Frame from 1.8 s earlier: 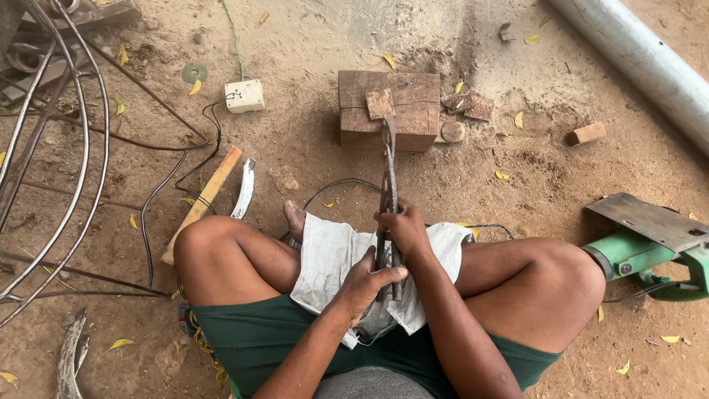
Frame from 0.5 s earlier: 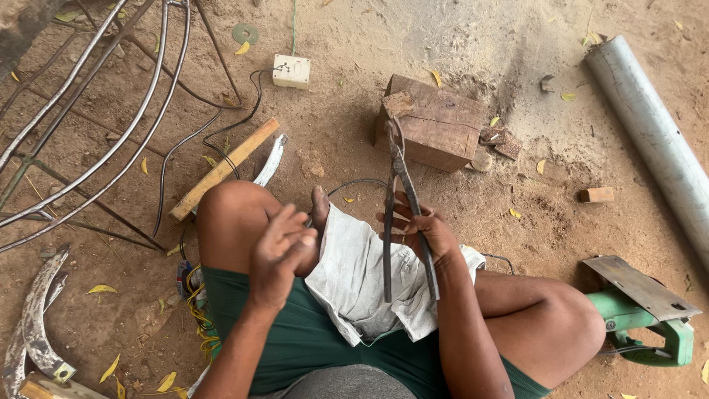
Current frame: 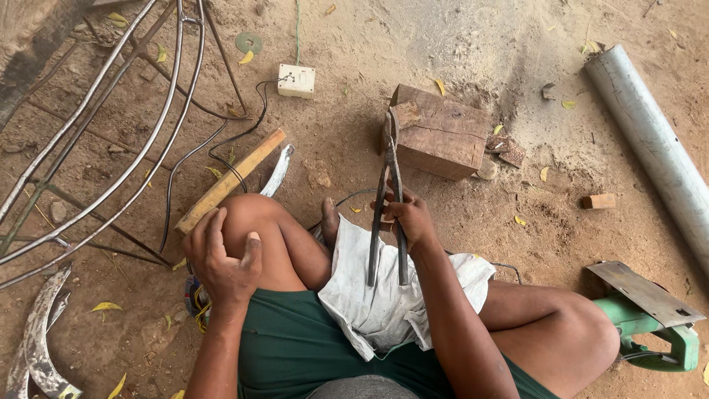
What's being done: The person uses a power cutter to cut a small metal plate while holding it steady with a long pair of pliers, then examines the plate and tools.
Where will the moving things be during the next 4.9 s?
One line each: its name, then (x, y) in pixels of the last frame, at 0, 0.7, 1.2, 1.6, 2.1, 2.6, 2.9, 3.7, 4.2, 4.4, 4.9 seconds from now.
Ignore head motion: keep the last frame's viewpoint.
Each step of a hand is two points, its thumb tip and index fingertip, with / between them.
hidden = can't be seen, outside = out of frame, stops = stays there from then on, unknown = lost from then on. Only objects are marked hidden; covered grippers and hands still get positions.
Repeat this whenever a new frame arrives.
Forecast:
long metal pliers: (392, 191) (417, 204) (429, 200) (442, 211) (420, 226) (425, 235) (459, 251) outside outside stops
rusty square metal plate: (405, 114) (425, 114) (436, 109) (461, 138) (424, 130) (411, 141) stops
white woven sack: (388, 294) (388, 294) (388, 294) (388, 294) (388, 294) (388, 294) (388, 294) (449, 209) (409, 239) (628, 193) (628, 193)
left hand: (253, 235)/(224, 212) (255, 229)/(229, 205) (253, 228)/(227, 207) (255, 229)/(228, 206) (256, 230)/(230, 207) (262, 230)/(237, 205) (363, 297)/(359, 259) (410, 210)/(400, 196) (353, 234)/(349, 214) (348, 137)/(336, 113) (640, 283)/(672, 240)
right hand: (387, 216)/(386, 185) (414, 235)/(412, 196) (421, 231)/(419, 191) (432, 232)/(429, 218) (412, 247)/(410, 230) (422, 259)/(418, 237) (456, 279)/(449, 240) outside outside outside (621, 151)/(636, 121)

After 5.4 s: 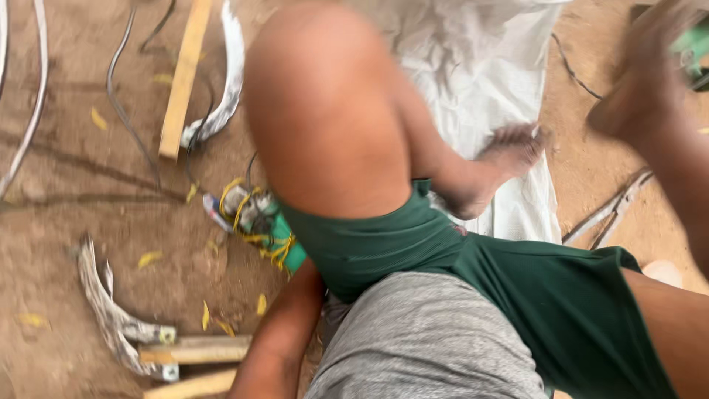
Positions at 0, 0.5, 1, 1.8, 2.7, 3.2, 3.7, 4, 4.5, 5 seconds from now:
white woven sack: (482, 100) (482, 100) (301, 358) (337, 377) (356, 375) stops
green angle grinder with yellow cord: (260, 222) (260, 222) (260, 222) (260, 222) (260, 222) outside outside outside (304, 361) (320, 362)
left hand: (468, 226)/(493, 156) (415, 380)/(428, 317) outside outside outside outside outside outside outside/(296, 373) outside
right hand: (441, 20)/outside (330, 146)/(328, 126) (307, 283)/(299, 259) (353, 393)/(307, 349) outside outside outside outside outside/(353, 381) (462, 384)/(451, 372)

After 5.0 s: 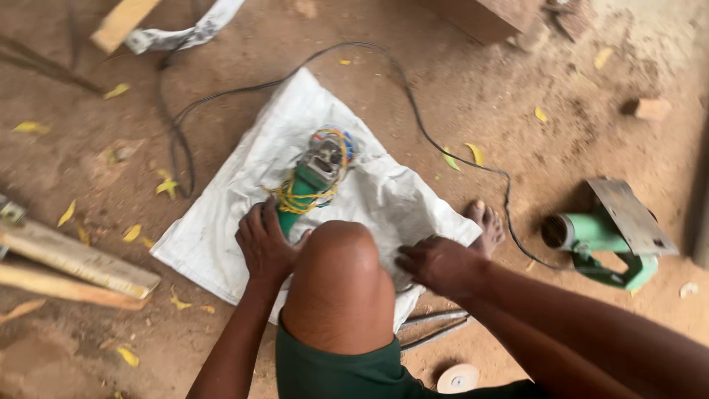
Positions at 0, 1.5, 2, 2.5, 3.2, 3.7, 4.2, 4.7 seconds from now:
long metal pliers: (434, 327) (633, 282) (560, 128) (570, 110) (509, 101) (445, 104) (442, 101) (441, 48)
green angle grinder with yellow cord: (310, 183) (293, 172) (302, 184) (297, 178) stops
left hand: (306, 235)/(273, 200) (316, 246)/(308, 226) (290, 231)/(276, 209) (359, 183)/(335, 131) (343, 201)/(322, 161) (317, 214)/(294, 171) (317, 214)/(291, 171) (288, 213)/(267, 174)
right hand: (406, 281)/(405, 263) (469, 233)/(499, 186) (550, 153)/(539, 131) (552, 135)/(546, 120) (509, 151)/(498, 139) (448, 155)/(448, 149) (447, 150)/(438, 138) (432, 105)/(416, 91)

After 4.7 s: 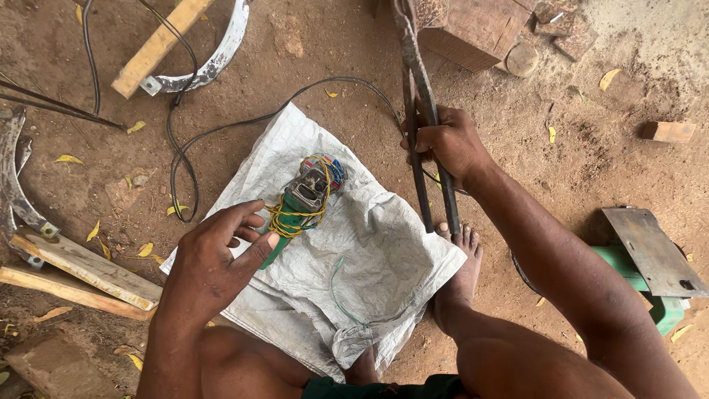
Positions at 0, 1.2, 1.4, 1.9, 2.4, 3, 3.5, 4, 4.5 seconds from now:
long metal pliers: (421, 100) (566, 118) (570, 139) (569, 124) (547, 171) (496, 166) (496, 170) (460, 138) (448, 134)
rusty square metal plate: (555, 18) (555, 18) (555, 18) (555, 18) (560, 8) (509, 19) (502, 26) outside outside
left hand: (274, 241)/(262, 205) (288, 225)/(276, 186) (290, 224)/(280, 186) (284, 225)/(276, 190) (293, 222)/(284, 181) (284, 206)/(271, 175) (284, 228)/(271, 191) (290, 228)/(278, 190) (289, 219)/(277, 184)
right hand: (419, 145)/(408, 130) (547, 174)/(547, 129) (555, 169)/(553, 148) (557, 154)/(555, 150) (535, 208)/(531, 187) (489, 199)/(492, 199) (494, 205)/(491, 197) (468, 184)/(463, 178) (450, 177)/(448, 167)

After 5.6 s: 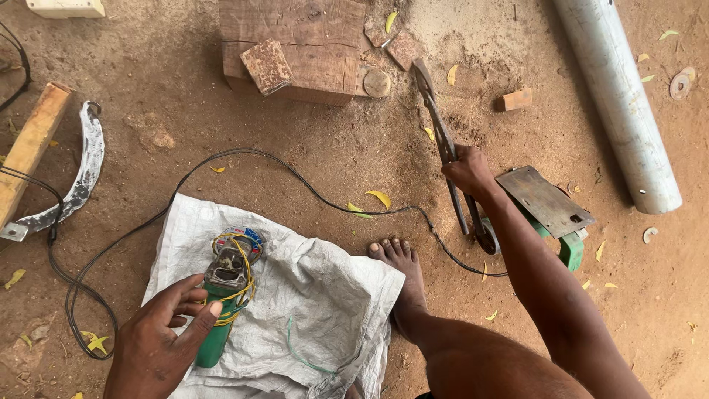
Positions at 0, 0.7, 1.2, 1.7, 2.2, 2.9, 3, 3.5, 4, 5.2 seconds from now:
long metal pliers: (445, 144) (437, 134) (429, 156) (378, 173) (361, 183) (368, 187) (388, 182) (441, 163) (435, 167) (438, 203)
rusty square metal plate: (405, 49) (414, 41) (434, 24) (328, 30) (283, 58) (274, 78) stops
round metal disc: (377, 83) (377, 83) (377, 83) (377, 83) (377, 83) (377, 83) (377, 83) (377, 83) (377, 83) (374, 115)
left hand: (220, 305)/(196, 278) (231, 303)/(211, 275) unknown
right hand: (451, 169)/(445, 161) (436, 166)/(423, 156) (420, 189)/(422, 186) (392, 233)/(382, 169) (370, 224)/(356, 189) (388, 227)/(369, 183) (403, 225)/(382, 189) (440, 188)/(439, 157) (439, 193)/(432, 160) (448, 227)/(432, 191)

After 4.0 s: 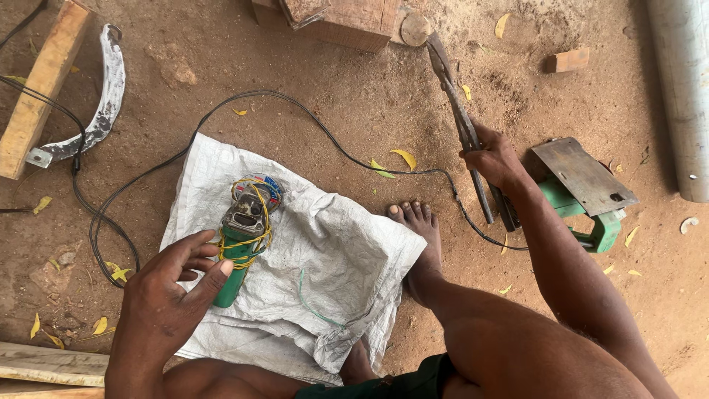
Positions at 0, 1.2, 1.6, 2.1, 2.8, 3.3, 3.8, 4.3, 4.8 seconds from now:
long metal pliers: (468, 127) (465, 167) (450, 177) (417, 128) (396, 122) (469, 135) (466, 120) (465, 136) (412, 109)
round metal disc: (415, 29) (408, 61) (397, 67) (336, 10) (313, 11) (313, 11) hidden hidden hidden
small rusty metal piece: outside outside outside outside outside outside outside (408, 41) (336, 9)
left hand: (230, 266)/(212, 231) (230, 266)/(210, 232) (225, 271)/(207, 235) (214, 287)/(194, 248) (211, 281)/(193, 246) (221, 274)/(202, 239) (222, 274)/(202, 240) (225, 270)/(206, 236) (221, 280)/(200, 240)
right hand: (468, 157)/(466, 120) (471, 194)/(460, 154) (466, 223)/(446, 196) (444, 175)/(427, 158) (419, 158)/(398, 123) (475, 168)/(469, 133) (472, 146)/(465, 111) (473, 167)/(465, 133) (437, 158)/(418, 123)

